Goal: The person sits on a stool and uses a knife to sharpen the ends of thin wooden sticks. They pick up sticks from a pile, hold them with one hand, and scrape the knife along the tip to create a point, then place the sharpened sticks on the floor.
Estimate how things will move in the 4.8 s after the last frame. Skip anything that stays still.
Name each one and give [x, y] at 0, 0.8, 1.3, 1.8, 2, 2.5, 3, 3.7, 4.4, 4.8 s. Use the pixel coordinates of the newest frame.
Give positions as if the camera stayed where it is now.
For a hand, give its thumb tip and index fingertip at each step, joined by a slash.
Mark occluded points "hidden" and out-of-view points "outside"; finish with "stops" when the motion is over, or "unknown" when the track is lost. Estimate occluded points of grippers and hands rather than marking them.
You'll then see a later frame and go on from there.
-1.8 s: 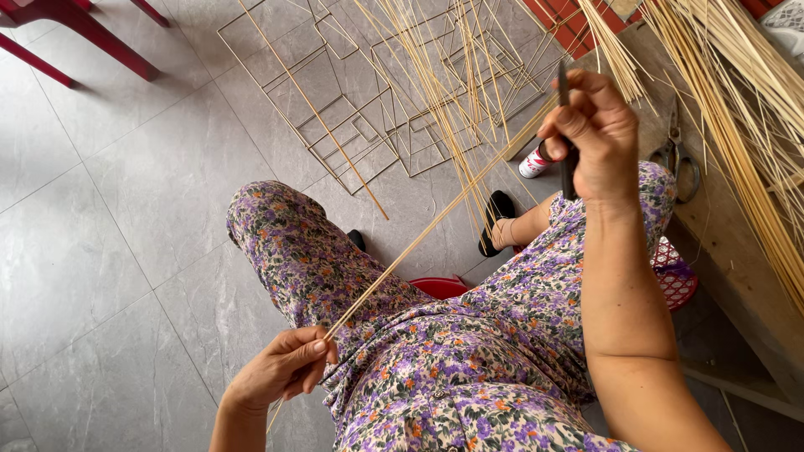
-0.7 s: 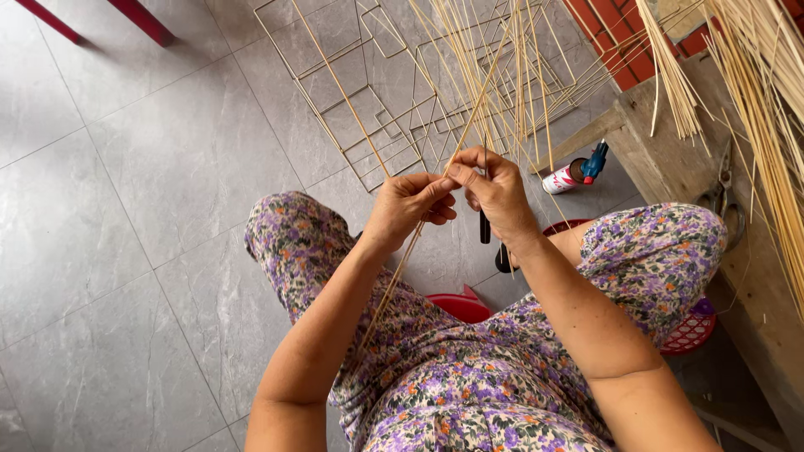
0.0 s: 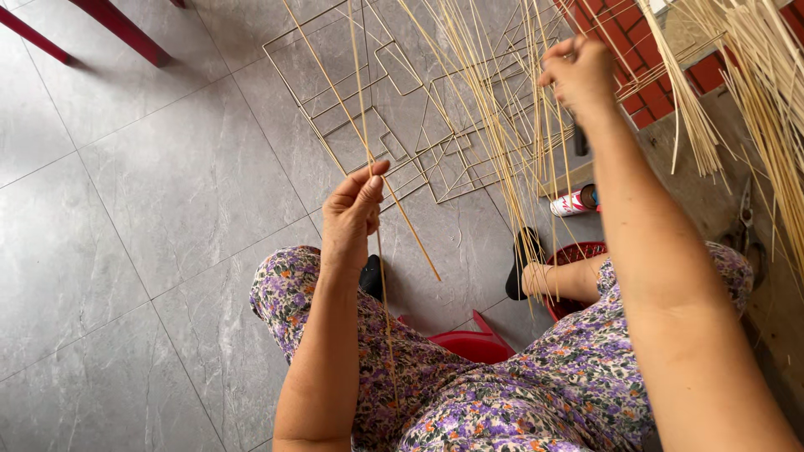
black-handled knife: [578, 116] [547, 174] [714, 173] [522, 269] [502, 287] [535, 284] [553, 344] [549, 430] [544, 427] [542, 421]
thin pale bamboo stick: [372, 176] [479, 211] [389, 268] [437, 189] [425, 182] [335, 238] [385, 320] [491, 345] [492, 346] [492, 339]
left hand: [375, 179]/[383, 164] [466, 246]/[471, 237] [327, 306]/[345, 301] [439, 224]/[444, 215] [439, 213]/[441, 203] [409, 289]/[413, 286] [482, 334]/[488, 306] [498, 355]/[496, 324] [498, 361]/[500, 326] [497, 350]/[501, 322]
right hand: [552, 63]/[550, 58] [543, 117]/[531, 121] [735, 119]/[711, 113] [496, 240]/[478, 234] [466, 272]/[457, 263] [501, 278]/[500, 279] [565, 325]/[504, 288] [547, 407]/[510, 334] [538, 400]/[510, 339] [540, 390]/[511, 337]

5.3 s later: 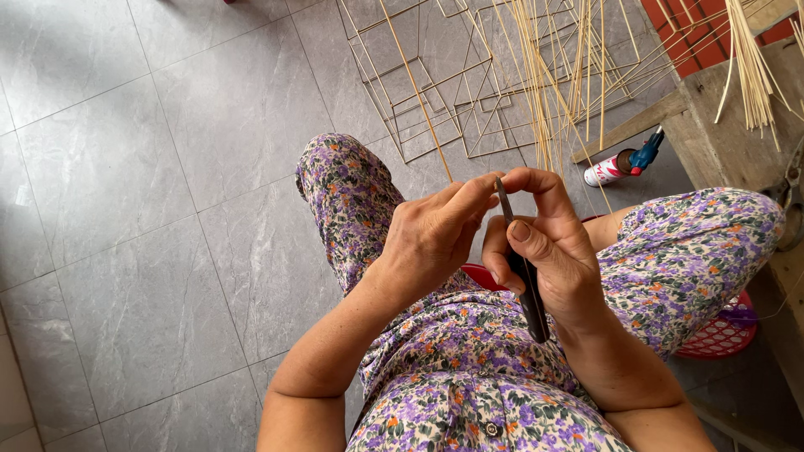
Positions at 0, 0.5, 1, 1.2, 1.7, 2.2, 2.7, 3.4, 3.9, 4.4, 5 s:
black-handled knife: [520, 257] [517, 253] [514, 249] [510, 247] [508, 241] [497, 247] [495, 253] [476, 261] [510, 241] [504, 229] [497, 261]
thin pale bamboo stick: hidden hidden hidden hidden hidden [480, 196] [470, 198] [390, 134] [476, 162] [480, 135] [440, 84]
left hand: [484, 208]/[498, 175] [480, 212]/[497, 173] [483, 215]/[493, 171] [489, 212]/[494, 172] [488, 201]/[495, 168] [481, 204]/[478, 191] [468, 211]/[474, 198] [343, 58]/[339, 61] [474, 171]/[478, 159] [486, 112]/[488, 110] outside/[403, 18]
right hand: [520, 222]/[505, 186] [516, 219]/[504, 186] [516, 213]/[500, 185] [512, 212]/[496, 185] [508, 207]/[496, 181] [493, 216]/[480, 189] [484, 212]/[471, 191] [442, 227]/[436, 218] [480, 192]/[468, 181] [484, 188]/[474, 181] [466, 223]/[455, 214]

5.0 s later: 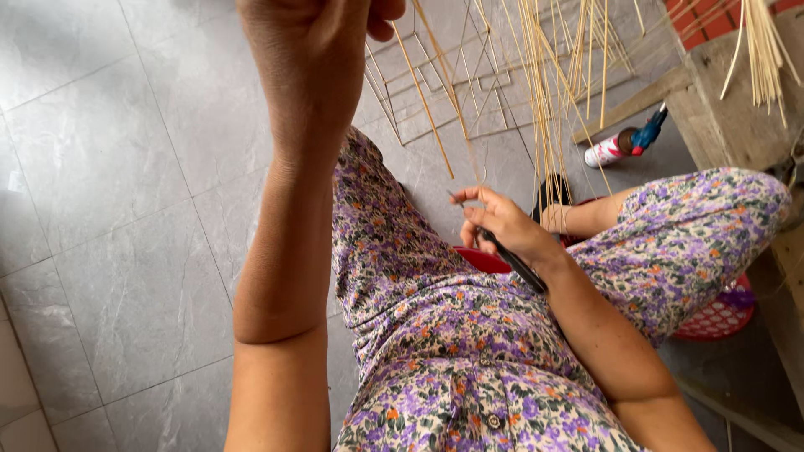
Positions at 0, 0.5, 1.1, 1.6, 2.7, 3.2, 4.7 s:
black-handled knife: [498, 245] [559, 219] [541, 123] hidden [567, 160] [562, 124] [522, 201]
thin pale bamboo stick: [433, 56] [417, 84] [514, 90] [475, 66] hidden hidden hidden
thin golden-brown bamboo stick: [404, 53] [404, 53] [404, 53] [404, 53] [404, 53] [404, 53] [436, 196]
left hand: outside outside [527, 24]/[529, 30] outside/[455, 9] outside [379, 39]/[372, 40] [436, 182]/[432, 172]
right hand: [466, 206]/[455, 197] [526, 196]/[511, 182] [509, 107]/[527, 94] [738, 209]/[741, 211] [539, 132]/[531, 129] [541, 118]/[540, 117] [480, 194]/[468, 189]

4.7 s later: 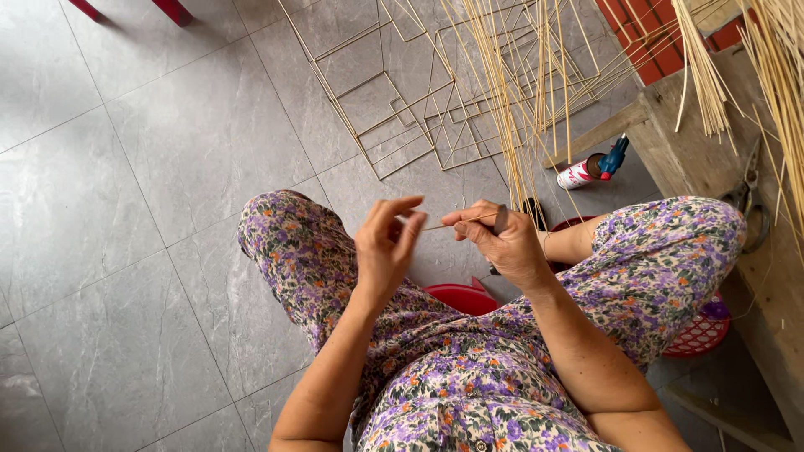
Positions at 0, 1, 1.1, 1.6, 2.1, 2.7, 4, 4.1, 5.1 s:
black-handled knife: [500, 230] [527, 272] [523, 273] [517, 277] [519, 277] [520, 271] [493, 253] [496, 252] [482, 231]
thin golden-brown bamboo stick: [421, 229] [488, 232] [492, 233] [494, 236] [496, 235] hidden [498, 204] [504, 198] [476, 165]
left hand: [420, 218]/[416, 208] [487, 252]/[495, 231] [491, 255]/[498, 231] [492, 256]/[498, 234] [492, 256]/[499, 234] [486, 257]/[503, 231] [472, 236]/[479, 227] [472, 236]/[477, 222] [465, 207]/[444, 168]
right hand: [462, 226]/[450, 222] [532, 283]/[523, 218] [525, 289]/[521, 215] [515, 292]/[514, 228] [518, 293]/[516, 229] [518, 279]/[517, 230] [492, 250]/[487, 217] [494, 248]/[488, 216] [472, 220]/[471, 200]

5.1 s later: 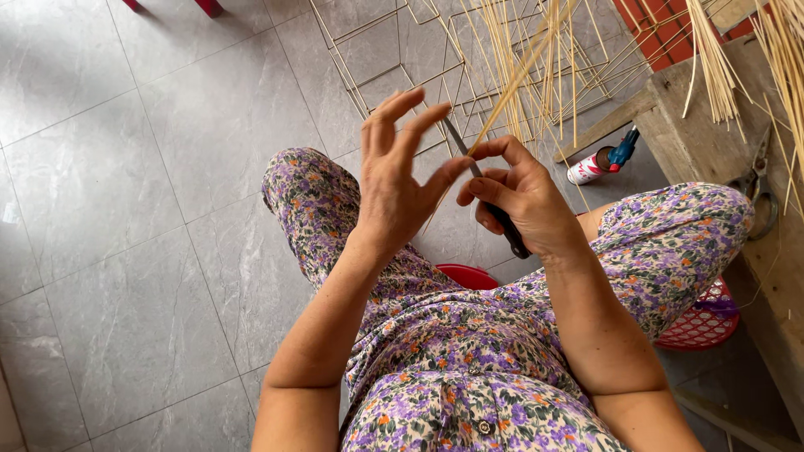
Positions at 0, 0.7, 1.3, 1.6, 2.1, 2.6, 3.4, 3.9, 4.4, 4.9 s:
black-handled knife: [485, 191] [461, 236] [490, 191] [496, 162] outside [687, 223] [467, 237] [445, 209] [479, 231] [483, 259]
thin golden-brown bamboo stick: [484, 132] hidden hidden [458, 77] [375, 81] [335, 92] [343, 177] [332, 126] [437, 203] [454, 218]
right hand: [474, 178]/[474, 159] [446, 224]/[444, 214] [469, 181]/[465, 168] [469, 142]/[467, 140] outside [755, 188]/[744, 179] [445, 250]/[445, 251] [423, 202]/[429, 218] [487, 219]/[469, 175] [492, 247]/[470, 197]

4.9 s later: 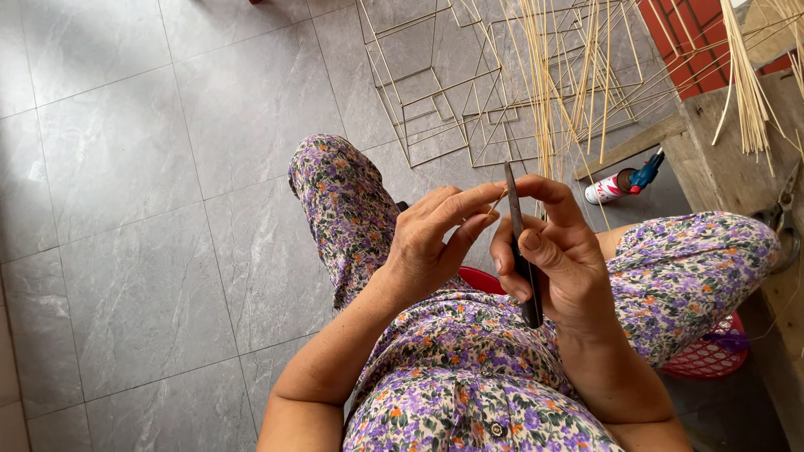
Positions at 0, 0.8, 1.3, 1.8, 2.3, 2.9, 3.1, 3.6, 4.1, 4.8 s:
black-handled knife: [521, 245] [519, 246] [522, 241] [515, 235] [512, 225] [527, 226] [522, 224] [486, 222] [462, 191] [549, 190]
thin golden-brown bamboo stick: [496, 202] [504, 191] [509, 189] [503, 188] [503, 178] [511, 182] [513, 180] [441, 191] [439, 151] [520, 185]
left hand: [490, 217]/[499, 182] [477, 209]/[497, 177] [482, 209]/[503, 178] [489, 202]/[497, 180] [491, 197]/[494, 172] [487, 206]/[504, 179] [481, 206]/[499, 183] [434, 165]/[451, 144] [408, 210]/[438, 231] [452, 251]/[464, 279]
right hand: [533, 233]/[515, 183] [528, 233]/[513, 186] [530, 226]/[518, 187] [529, 214]/[513, 180] [522, 203]/[508, 178] [532, 202]/[519, 179] [527, 202]/[513, 180] [468, 199]/[447, 180] [444, 197]/[448, 173] [541, 186]/[541, 158]

